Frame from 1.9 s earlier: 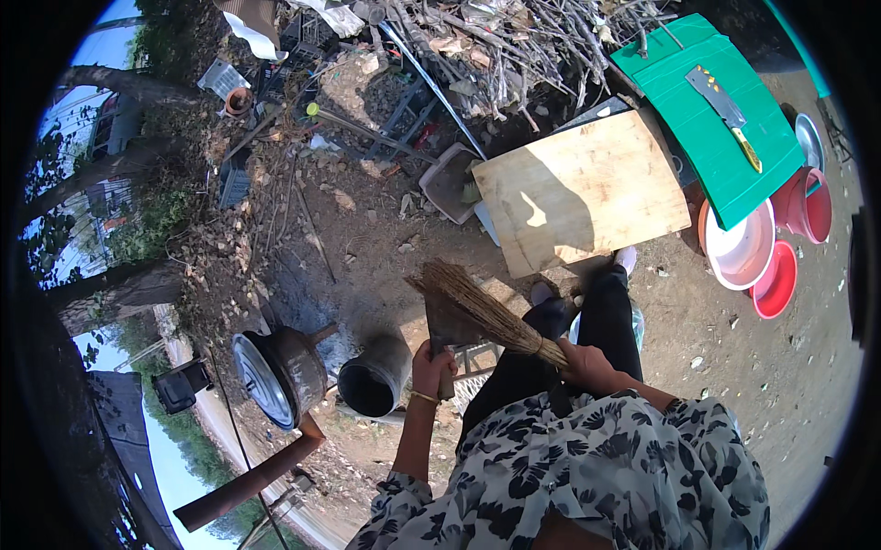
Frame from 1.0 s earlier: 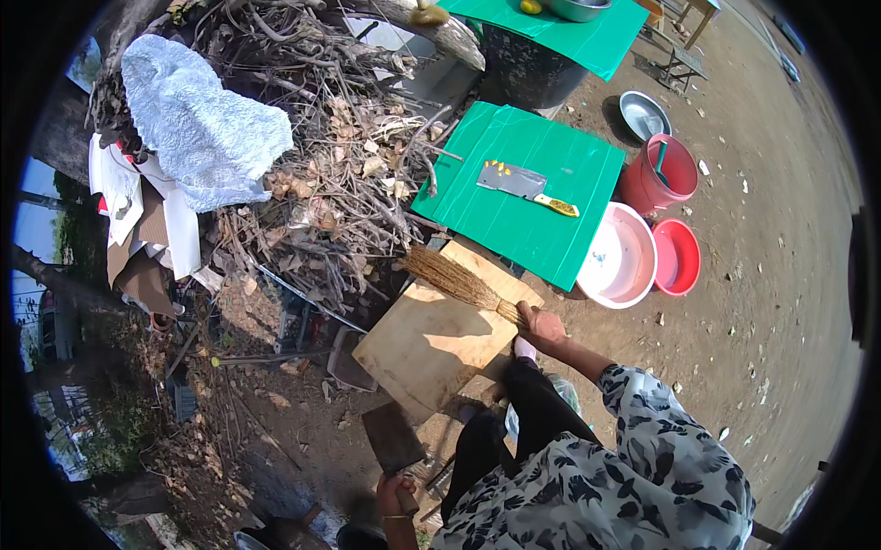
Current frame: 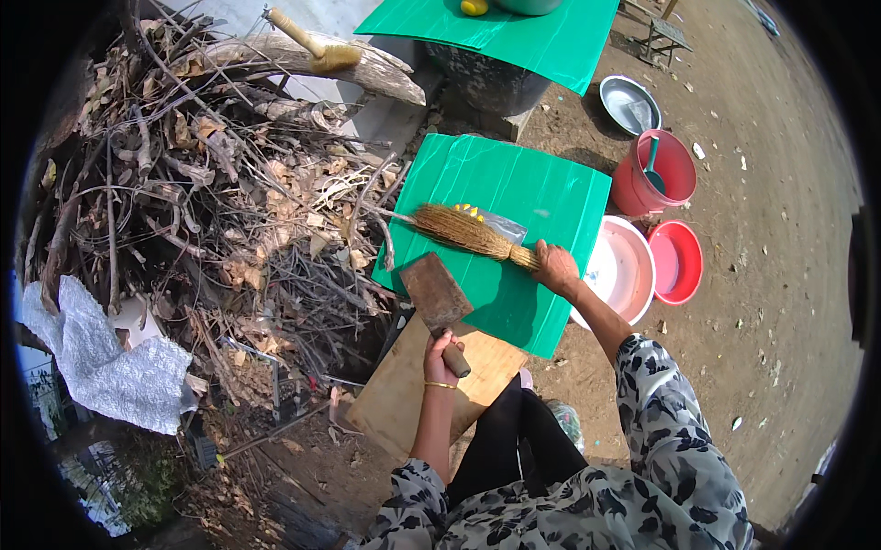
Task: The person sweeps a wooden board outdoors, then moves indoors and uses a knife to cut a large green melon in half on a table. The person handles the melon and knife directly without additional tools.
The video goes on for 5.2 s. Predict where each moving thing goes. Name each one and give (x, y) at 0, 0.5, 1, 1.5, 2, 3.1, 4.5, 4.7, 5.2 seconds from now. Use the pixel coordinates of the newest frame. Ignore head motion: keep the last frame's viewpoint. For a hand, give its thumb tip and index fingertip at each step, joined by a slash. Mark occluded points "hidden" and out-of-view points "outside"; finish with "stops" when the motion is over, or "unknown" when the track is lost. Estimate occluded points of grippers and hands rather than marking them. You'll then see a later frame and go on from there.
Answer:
straw hand broom: (471, 234) (570, 202) (526, 267) (691, 308) (735, 443) (755, 381) (768, 395) (764, 395) (765, 384)
rusty cleaver with wooden handle: (436, 294) (470, 239) stops
steel cleaver with yellow handle: (498, 225) (524, 241) (556, 262) (651, 301) (718, 396) (715, 373) (725, 404) (722, 407) (726, 386)
left hand: (449, 333)/(446, 328) (490, 279)/(485, 272) (543, 308)/(547, 301) (628, 344)/(628, 343) (687, 414)/(682, 412) (698, 400)/(689, 393) (704, 424)/(694, 417) (698, 427)/(691, 417) (705, 413)/(693, 411)
right hand: (540, 268)/(543, 252) (596, 306)/(611, 293) (585, 353)/(597, 328) (649, 395)/(665, 373) (685, 456)/(686, 464) (701, 429)/(713, 416) (735, 403)/(738, 404) (731, 397)/(736, 396) (707, 432)/(715, 417)

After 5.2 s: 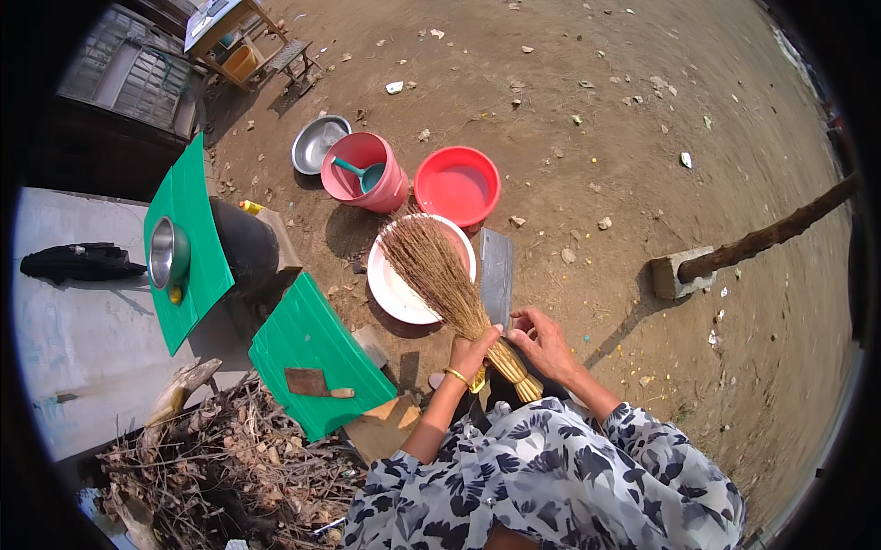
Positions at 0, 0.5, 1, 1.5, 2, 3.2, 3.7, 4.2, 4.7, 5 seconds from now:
straw hand broom: (446, 293) (554, 272) (473, 288) (328, 317) (292, 343) stops
rusty cleaver with wooden handle: (308, 382) (308, 382) (308, 382) (308, 382) (311, 376) (295, 502) (300, 466) (296, 479) (291, 493) (291, 493)
steel cleaver with yellow handle: (494, 282) (465, 283) (421, 322) (364, 438) (393, 488) (431, 494) (451, 492) (426, 492) (328, 419) (333, 392)
left hand: (496, 327)/(493, 331) (463, 333)/(459, 321) (416, 349)/(415, 343) (404, 448)/(398, 457) (426, 486)/(427, 494) (448, 474)/(457, 480) (462, 469)/(474, 474) (437, 478)/(440, 486) (367, 423)/(354, 428) (369, 395)/(356, 398)
right hand: (516, 337)/(519, 310) (580, 331)/(584, 294) (551, 322)/(535, 289) (386, 336)/(357, 311) (361, 388)/(350, 374) (300, 465)/(290, 468) (304, 430)/(298, 425) (320, 484)/(312, 487) (412, 391)/(412, 384) (476, 384)/(477, 375)

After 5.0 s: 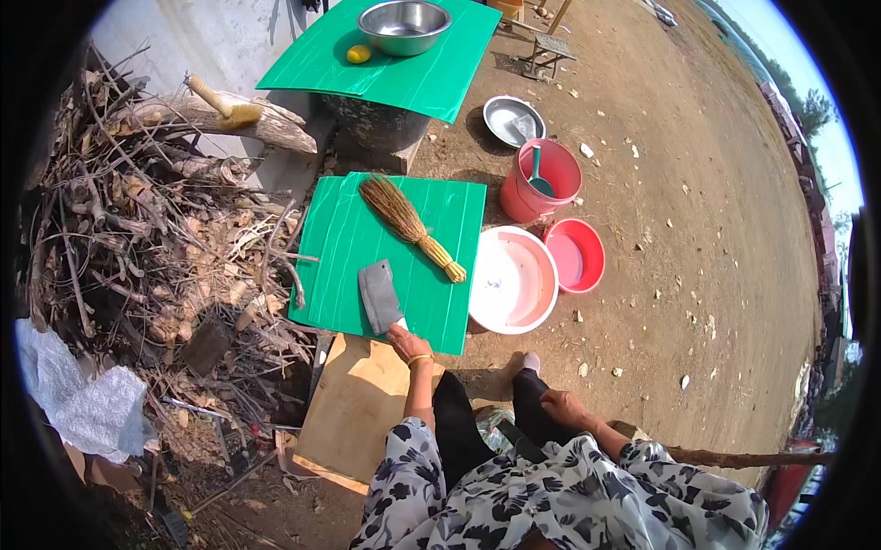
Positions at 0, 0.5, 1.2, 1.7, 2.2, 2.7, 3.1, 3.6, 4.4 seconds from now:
steel cleaver with yellow handle: (381, 300) (385, 297) (397, 294) (419, 300) stops
left hand: (412, 335)/(399, 327) (413, 322)/(396, 314) (429, 315)/(409, 310) (567, 305)/(550, 292) (673, 287)/(661, 268) (606, 291)/(597, 281) (328, 360)/(330, 360) (248, 319)/(258, 335) (246, 355)/(252, 359)
right hand: (543, 404)/(543, 398) (588, 410)/(586, 407) (622, 416)/(618, 418) (621, 350)/(580, 331) (662, 399)/(627, 394) (630, 391)/(610, 377) (616, 363)/(613, 365) (590, 386)/(588, 389) (587, 374)/(584, 377)

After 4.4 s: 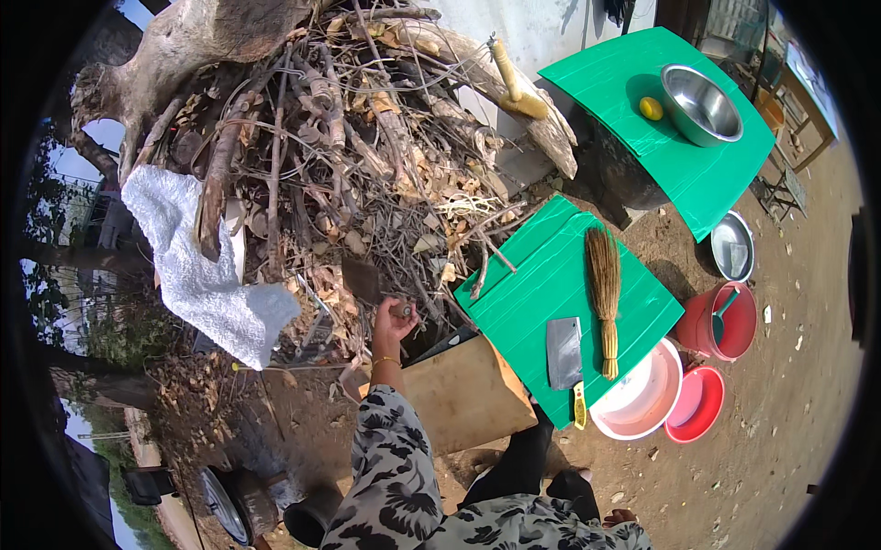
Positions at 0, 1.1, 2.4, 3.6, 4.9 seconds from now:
rusty cleaver with wooden handle: (363, 283) (717, 516) (817, 412) (770, 86) outside
left hand: (395, 297)/(398, 303) (652, 547)/(659, 542) (841, 330)/(841, 327) (774, 65)/(776, 67) outside
right hand: (618, 509)/(614, 510) (654, 539)/(646, 524) (803, 422)/(804, 425) (777, 108)/(775, 109) outside

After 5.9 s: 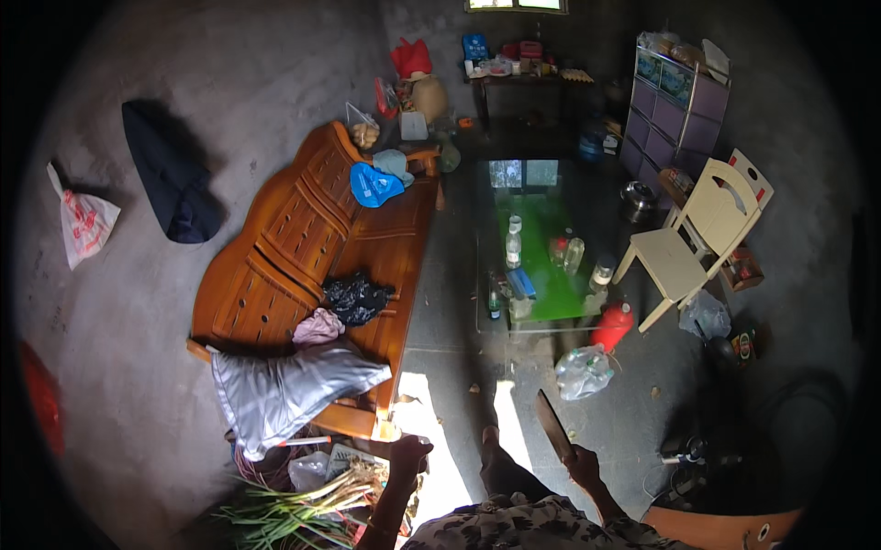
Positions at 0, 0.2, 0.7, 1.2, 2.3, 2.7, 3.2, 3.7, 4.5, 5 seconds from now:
rusty cleaver with wooden handle: (553, 426) (510, 352) (465, 239) (468, 178) (480, 119) (469, 111) (461, 111) (445, 130) (447, 140) (448, 140)
left hand: (432, 450)/(410, 458) (402, 377)/(385, 379) (384, 243)/(371, 245) (417, 170)/(406, 169) (435, 113)/(429, 113) (439, 114)/(435, 114) (436, 132)/(433, 137) (437, 158)/(432, 161) (445, 151)/(439, 152) (453, 148)/(445, 150)
right hand: (566, 459)/(567, 460) (526, 384)/(528, 385) (474, 259)/(477, 261) (474, 187)/(477, 189) (487, 119)/(487, 121) (478, 106)/(478, 107) (469, 106)/(469, 107) (455, 125)/(453, 125) (458, 134)/(454, 134) (458, 133)/(455, 134)

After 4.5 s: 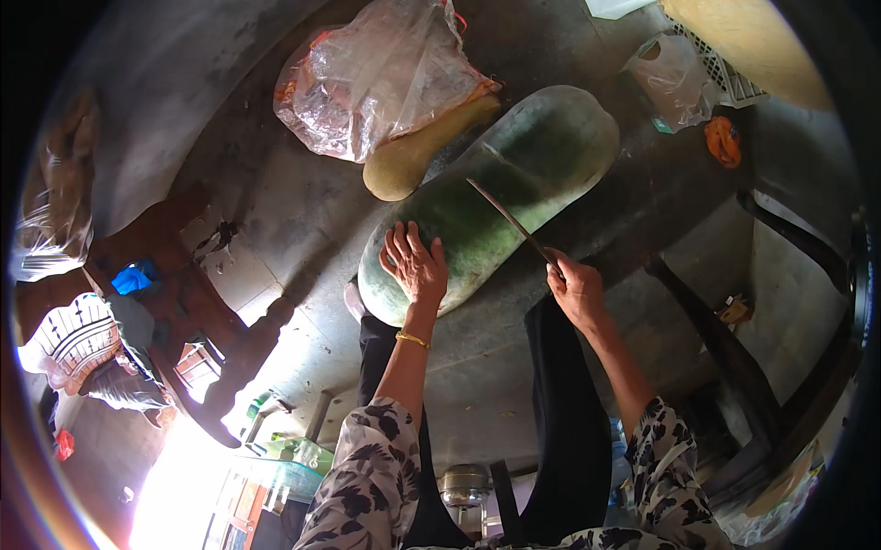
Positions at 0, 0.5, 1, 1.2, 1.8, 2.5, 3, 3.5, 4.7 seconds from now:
rusty cleaver with wooden handle: (508, 219) (508, 226) (510, 232) (505, 223) (523, 249) (513, 242) (519, 245) (518, 236) (515, 230)
large green winter melon: (489, 203) (496, 215) (501, 218) (499, 215) (513, 232) (513, 232) (510, 230) (515, 231) hidden
left hand: (437, 240)/(412, 222) (460, 267)/(430, 245) (432, 245)/(407, 234) (433, 243)/(405, 233) (469, 280)/(432, 266) stops
right hand: (551, 271)/(546, 253) (546, 281)/(545, 264) (550, 285)/(547, 267) (540, 285)/(537, 274) (561, 296)/(560, 278) (563, 292)/(568, 292) (561, 295)/(561, 287) (562, 289)/(565, 289) (556, 281)/(559, 276)

